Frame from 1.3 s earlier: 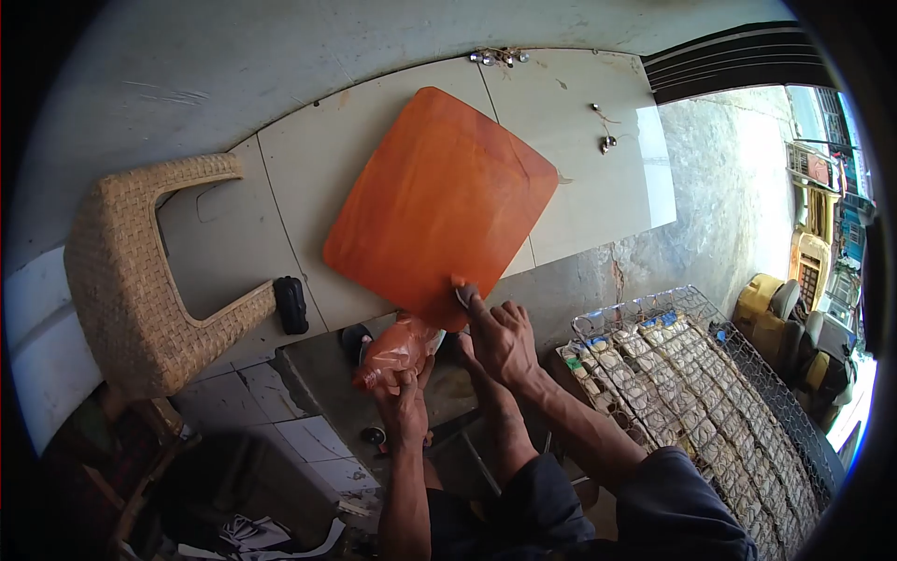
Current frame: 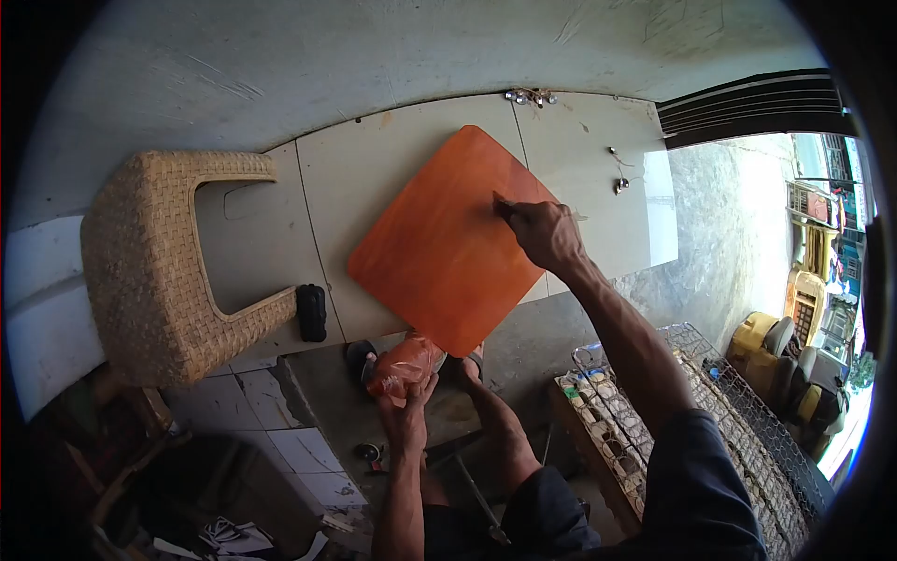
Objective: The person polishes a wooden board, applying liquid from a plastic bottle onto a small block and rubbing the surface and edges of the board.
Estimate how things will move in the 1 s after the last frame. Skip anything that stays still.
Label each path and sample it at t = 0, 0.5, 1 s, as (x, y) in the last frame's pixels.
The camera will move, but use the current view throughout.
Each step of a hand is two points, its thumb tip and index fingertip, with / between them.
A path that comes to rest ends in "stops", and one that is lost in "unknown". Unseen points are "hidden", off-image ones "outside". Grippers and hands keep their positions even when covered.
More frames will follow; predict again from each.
left hand: (413, 382)/(387, 355) (409, 382)/(368, 354) (411, 383)/(381, 357)
right hand: (517, 211)/(508, 203) (500, 200)/(492, 198) (532, 195)/(507, 184)

